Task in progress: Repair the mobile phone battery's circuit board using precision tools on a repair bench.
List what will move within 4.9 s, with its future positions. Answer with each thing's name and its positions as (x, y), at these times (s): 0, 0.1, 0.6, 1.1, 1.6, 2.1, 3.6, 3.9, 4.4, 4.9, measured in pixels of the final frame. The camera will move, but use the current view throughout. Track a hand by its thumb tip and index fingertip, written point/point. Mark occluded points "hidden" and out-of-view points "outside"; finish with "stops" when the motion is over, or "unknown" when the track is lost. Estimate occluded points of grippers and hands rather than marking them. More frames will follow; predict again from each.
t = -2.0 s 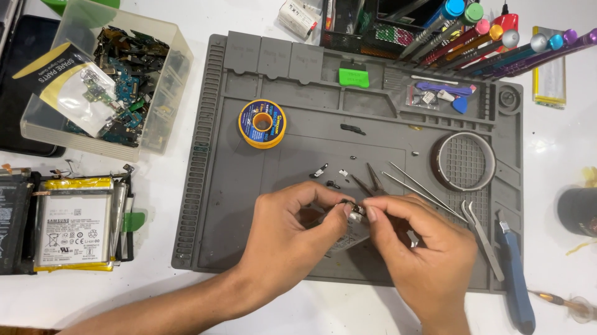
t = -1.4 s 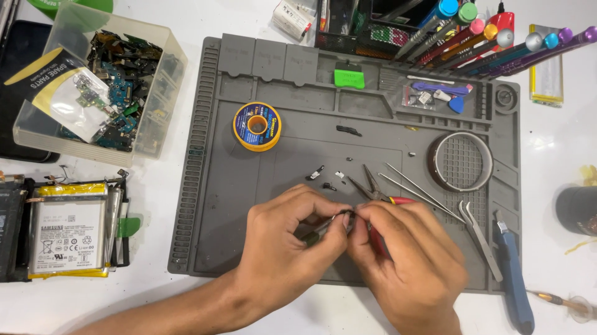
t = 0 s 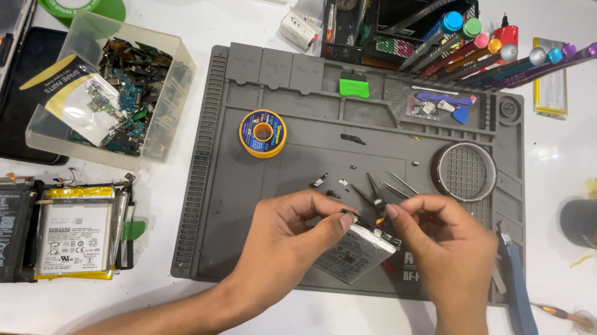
silver Oppo phone battery with circuit board: (355, 253) (354, 254) (347, 249) (335, 241) (348, 252) (355, 243) (339, 234) stops
left hand: (350, 217)/(354, 221) (350, 218)/(355, 224) (344, 223)/(353, 226) (344, 233)/(349, 235) (345, 224)/(353, 231) (363, 227)/(360, 222) (349, 239)/(325, 241) (350, 241)/(322, 245) (350, 245)/(333, 249) (351, 245)/(333, 245)
right hand: (391, 210)/(401, 210) (396, 207)/(403, 214) (372, 228)/(370, 225) (368, 232)/(368, 228) (380, 244)/(375, 232) (381, 226)/(373, 232) (364, 226)/(365, 226) (365, 231)/(366, 228) (364, 233)/(368, 232) (364, 227)/(364, 231)

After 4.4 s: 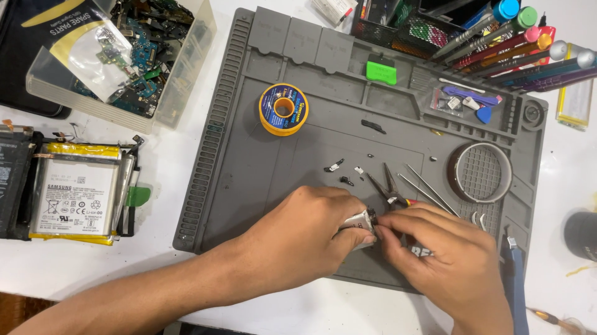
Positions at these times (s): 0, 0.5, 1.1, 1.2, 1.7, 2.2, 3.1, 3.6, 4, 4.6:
silver Oppo phone battery with circuit board: (358, 226) (359, 224) (363, 224) (362, 224) (364, 228) (367, 228) (369, 229) (379, 231) (371, 230) (386, 249)
left hand: (367, 235)/(348, 237) (369, 235)/(349, 234) (369, 232)/(353, 235) (369, 234)/(356, 232) (375, 236)/(354, 239) (375, 235)/(361, 234) (379, 237)/(371, 227) (376, 225)/(381, 223) (394, 236)/(392, 221) (399, 243)/(397, 227)
right hand: (382, 224)/(386, 223) (387, 218)/(385, 222) (388, 215)/(385, 217) (385, 217)/(386, 219) (392, 221)/(391, 218) (398, 214)/(392, 215) (396, 221)/(393, 214) (398, 216)/(393, 217) (420, 207)/(428, 198) (414, 241)/(414, 233)

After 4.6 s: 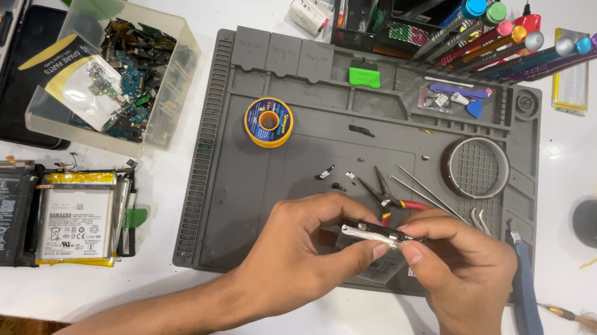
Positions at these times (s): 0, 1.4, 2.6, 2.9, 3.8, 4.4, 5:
silver Oppo phone battery with circuit board: (373, 253) (380, 252) (379, 245) (372, 251) (384, 255) (358, 255) (368, 245)
left hand: (381, 248)/(381, 231) (372, 227)/(365, 231) (369, 238)/(371, 236) (365, 245)/(366, 246) (388, 255)/(385, 239) (356, 260)/(355, 261) (357, 248)/(345, 248)
right hand: (404, 243)/(403, 236) (373, 247)/(382, 234) (379, 246)/(390, 234) (373, 243)/(382, 243) (395, 258)/(404, 244) (369, 249)/(374, 253) (369, 241)/(371, 235)

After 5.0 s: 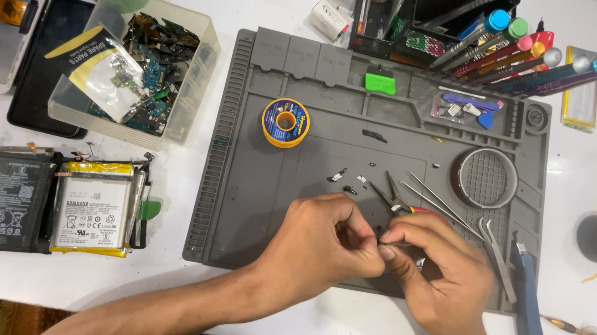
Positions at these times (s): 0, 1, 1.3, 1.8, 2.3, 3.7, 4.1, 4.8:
silver Oppo phone battery with circuit board: (382, 248) (380, 257) (374, 260) (371, 275) (383, 262) (377, 269) (384, 273) (386, 258)
left hand: (371, 251)/(359, 251) (348, 220)/(365, 217) (389, 251)/(392, 246) (383, 266)/(378, 261) (387, 233)/(376, 243) (392, 273)/(389, 253) (391, 254)/(383, 250) (380, 234)/(386, 232)
right hand: (383, 245)/(385, 239) (410, 250)/(404, 243) (398, 248)/(393, 242) (391, 258)/(384, 256) (403, 240)/(395, 238) (405, 253)/(401, 247) (403, 246)/(392, 243) (400, 229)/(395, 227)

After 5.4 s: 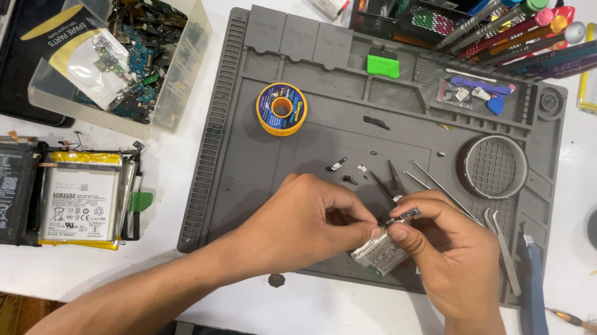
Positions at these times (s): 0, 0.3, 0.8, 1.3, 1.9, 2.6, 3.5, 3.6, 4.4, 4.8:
silver Oppo phone battery with circuit board: (381, 252) (384, 253) (391, 244) (392, 252) (386, 250) (375, 256) (365, 257) (361, 256) (356, 264) (354, 261)
left hand: (376, 230)/(374, 242) (377, 227)/(372, 245) (361, 232)/(363, 245) (362, 235)/(359, 240) (361, 226)/(367, 231) (392, 230)/(386, 232) (371, 220)/(347, 242) (366, 218)/(341, 240) (363, 221)/(326, 248) (358, 221)/(330, 242)
right hand: (392, 225)/(393, 218) (396, 220)/(395, 214) (409, 214)/(403, 210) (407, 213)/(400, 219) (408, 212)/(401, 217) (409, 230)/(402, 216) (386, 239)/(382, 227) (383, 235)/(379, 226) (379, 242)/(378, 238) (372, 234)/(379, 250)

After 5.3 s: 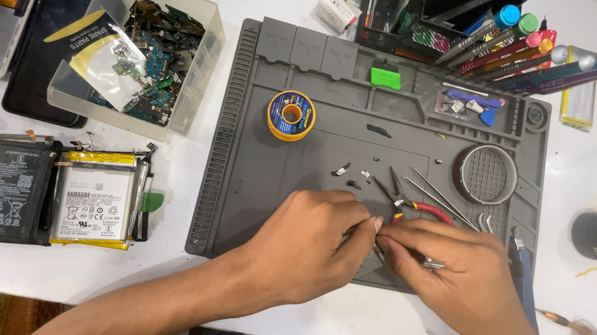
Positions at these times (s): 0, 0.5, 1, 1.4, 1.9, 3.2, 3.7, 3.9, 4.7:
left hand: (371, 222)/(342, 246) (371, 223)/(344, 244) (390, 226)/(366, 242) (371, 216)/(347, 236) (373, 220)/(348, 242) (373, 220)/(348, 241) (375, 226)/(349, 245) stops
right hand: (388, 244)/(382, 233) (385, 241)/(383, 234) (401, 234)/(396, 239) (383, 223)/(378, 227) (386, 231)/(378, 223) (385, 234)/(382, 232) (382, 236)/(383, 237) (384, 232)/(384, 238) (380, 239)/(380, 238)

